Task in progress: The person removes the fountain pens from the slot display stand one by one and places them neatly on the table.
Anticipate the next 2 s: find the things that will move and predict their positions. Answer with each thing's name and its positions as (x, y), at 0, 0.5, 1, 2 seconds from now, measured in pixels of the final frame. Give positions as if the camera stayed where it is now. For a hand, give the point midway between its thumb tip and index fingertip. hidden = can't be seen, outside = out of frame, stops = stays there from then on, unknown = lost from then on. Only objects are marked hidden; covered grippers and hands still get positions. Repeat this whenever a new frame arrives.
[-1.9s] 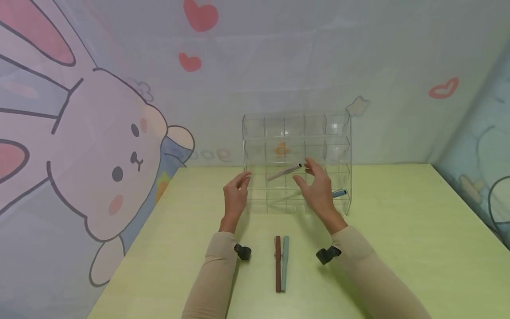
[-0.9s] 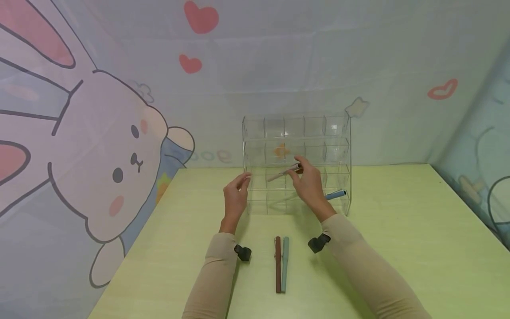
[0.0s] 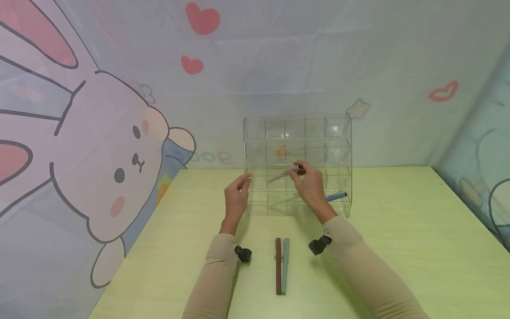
beige fountain pen: (284, 174) (285, 174) (286, 170) (308, 165)
right hand: (287, 167) (288, 168) (290, 165) (316, 158)

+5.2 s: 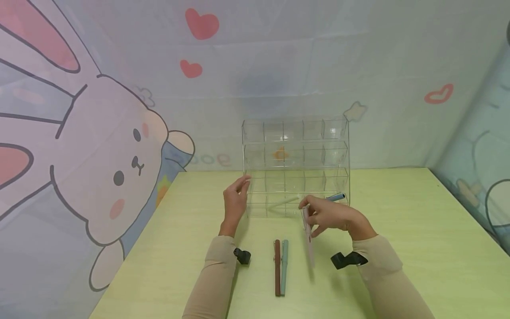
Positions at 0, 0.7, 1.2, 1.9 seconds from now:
beige fountain pen: (308, 237) (304, 250) (299, 256) (297, 258)
right hand: (298, 211) (295, 223) (291, 230) (291, 235)

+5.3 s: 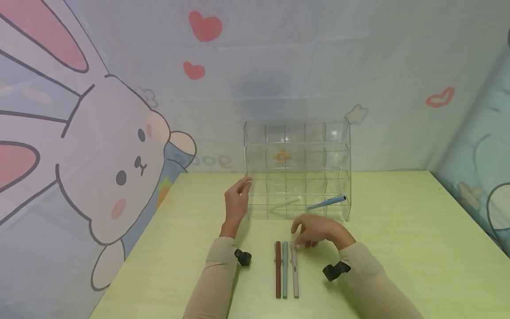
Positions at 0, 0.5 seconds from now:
right hand: (290, 234) (293, 216)

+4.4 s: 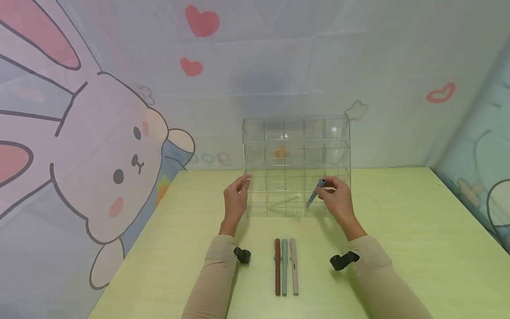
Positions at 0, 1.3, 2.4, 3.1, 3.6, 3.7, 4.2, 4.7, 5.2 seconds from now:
blue fountain pen: (316, 193) (335, 177) (328, 191) (323, 205) (318, 214) (317, 217) (316, 220) (314, 229) (312, 234)
right hand: (312, 184) (339, 161) (329, 170) (320, 181) (316, 190) (316, 192) (312, 196) (310, 204) (307, 210)

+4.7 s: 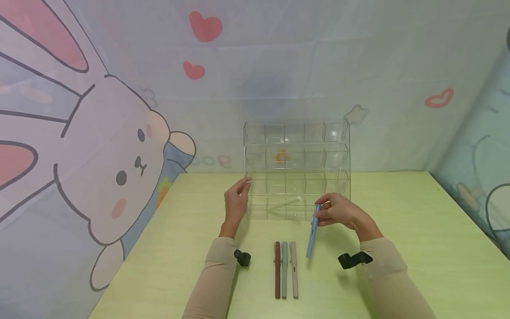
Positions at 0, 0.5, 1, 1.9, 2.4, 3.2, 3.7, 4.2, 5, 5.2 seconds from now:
blue fountain pen: (314, 231) (312, 237) (310, 243) (308, 249) (305, 256) (303, 263) (304, 265) (304, 266) stops
right hand: (310, 207) (308, 212) (304, 217) (300, 223) (298, 230) (297, 239) stops

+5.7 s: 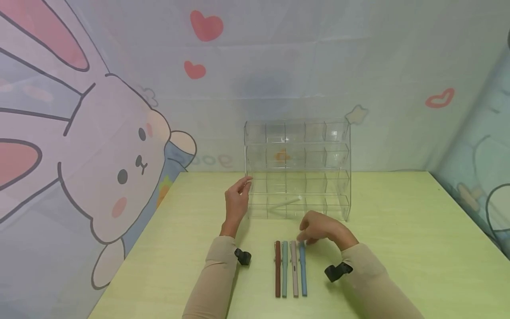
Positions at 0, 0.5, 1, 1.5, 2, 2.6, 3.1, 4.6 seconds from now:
pale green fountain pen: (285, 205) (285, 205) (285, 205) (285, 205) (286, 204) (284, 200) (284, 198) (296, 185)
right hand: (295, 230) (296, 210) (296, 199) (292, 199) (290, 197) (287, 191) (285, 190) (297, 173)

